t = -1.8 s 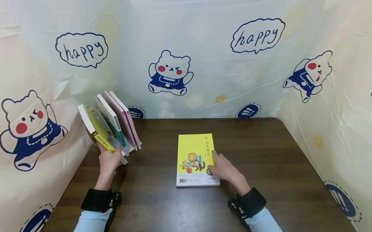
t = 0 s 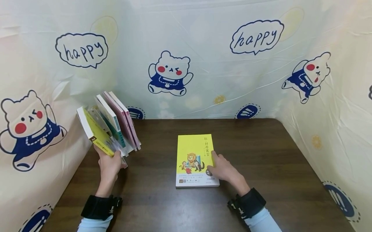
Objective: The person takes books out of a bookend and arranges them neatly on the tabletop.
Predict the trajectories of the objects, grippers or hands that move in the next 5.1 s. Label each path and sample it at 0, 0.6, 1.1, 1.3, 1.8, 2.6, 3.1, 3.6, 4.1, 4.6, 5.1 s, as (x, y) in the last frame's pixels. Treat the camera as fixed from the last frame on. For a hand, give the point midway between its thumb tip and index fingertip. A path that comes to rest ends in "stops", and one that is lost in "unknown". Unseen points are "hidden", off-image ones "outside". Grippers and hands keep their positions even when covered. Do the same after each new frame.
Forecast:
yellow book with grey warrior illustration: (101, 135) (100, 136) (99, 137) (99, 137) (100, 137) (99, 139) (98, 140) (98, 140) (101, 142) (111, 142) (120, 141)
left hand: (100, 145) (101, 145) (101, 145) (102, 146) (103, 148) (105, 152) (106, 155) (107, 155) (110, 159) (118, 161) (128, 160)

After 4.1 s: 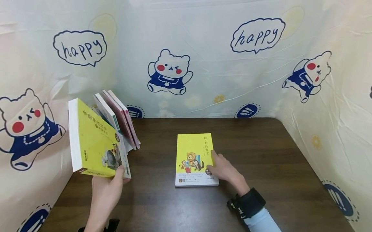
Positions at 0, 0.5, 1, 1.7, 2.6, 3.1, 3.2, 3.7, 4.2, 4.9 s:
yellow book with grey warrior illustration: (99, 141) (110, 141) (120, 140) (130, 136) (143, 135) (149, 136) (151, 136) (157, 138) (159, 139) (163, 141)
left hand: (109, 159) (117, 160) (128, 159) (134, 154) (145, 154) (149, 155) (150, 155) (155, 155) (157, 155) (160, 155)

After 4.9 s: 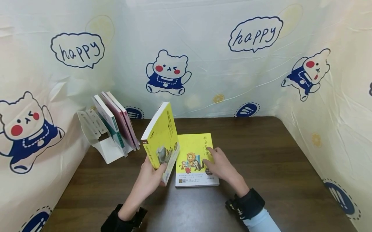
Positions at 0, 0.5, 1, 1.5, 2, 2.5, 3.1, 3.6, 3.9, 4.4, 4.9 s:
yellow book with grey warrior illustration: (162, 142) (166, 143) (170, 145) (171, 146) (173, 148) (173, 149) (172, 149) (170, 148) (170, 148) (172, 149) (174, 149)
left hand: (159, 156) (162, 157) (165, 156) (167, 156) (169, 157) (168, 158) (165, 156) (161, 153) (159, 152) (157, 149) (158, 148)
right hand: (200, 155) (197, 155) (193, 153) (189, 152) (185, 146) (183, 145) (184, 147) stops

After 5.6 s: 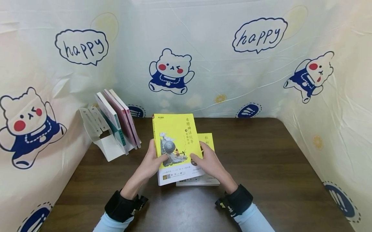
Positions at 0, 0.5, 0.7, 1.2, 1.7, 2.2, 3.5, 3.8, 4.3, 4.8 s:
yellow book with grey warrior illustration: (178, 148) (181, 149) (182, 149) (183, 150) (186, 151) (189, 152) (197, 155) stops
left hand: (160, 147) (161, 147) (160, 146) (160, 145) (162, 146) (163, 149) (175, 153) (176, 155) stops
right hand: (187, 149) (189, 149) (189, 150) (191, 149) (194, 150) (197, 153) (204, 156) stops

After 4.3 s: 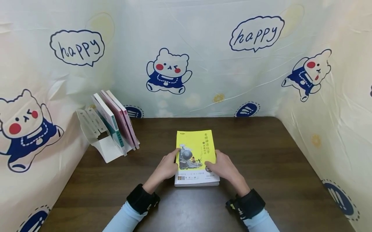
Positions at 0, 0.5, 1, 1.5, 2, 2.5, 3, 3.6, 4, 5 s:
left hand: (173, 156) (172, 156) (173, 157) (173, 157) (173, 158) (174, 159) (172, 158) (150, 142) (135, 140) (115, 139)

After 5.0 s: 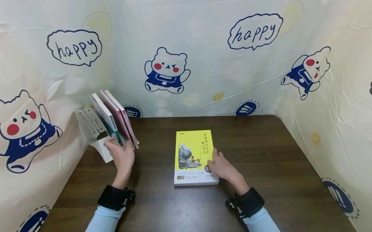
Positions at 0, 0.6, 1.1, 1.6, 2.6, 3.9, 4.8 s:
left hand: (114, 139) (111, 135) (110, 136) (110, 135) (111, 138) (112, 136) (107, 138)

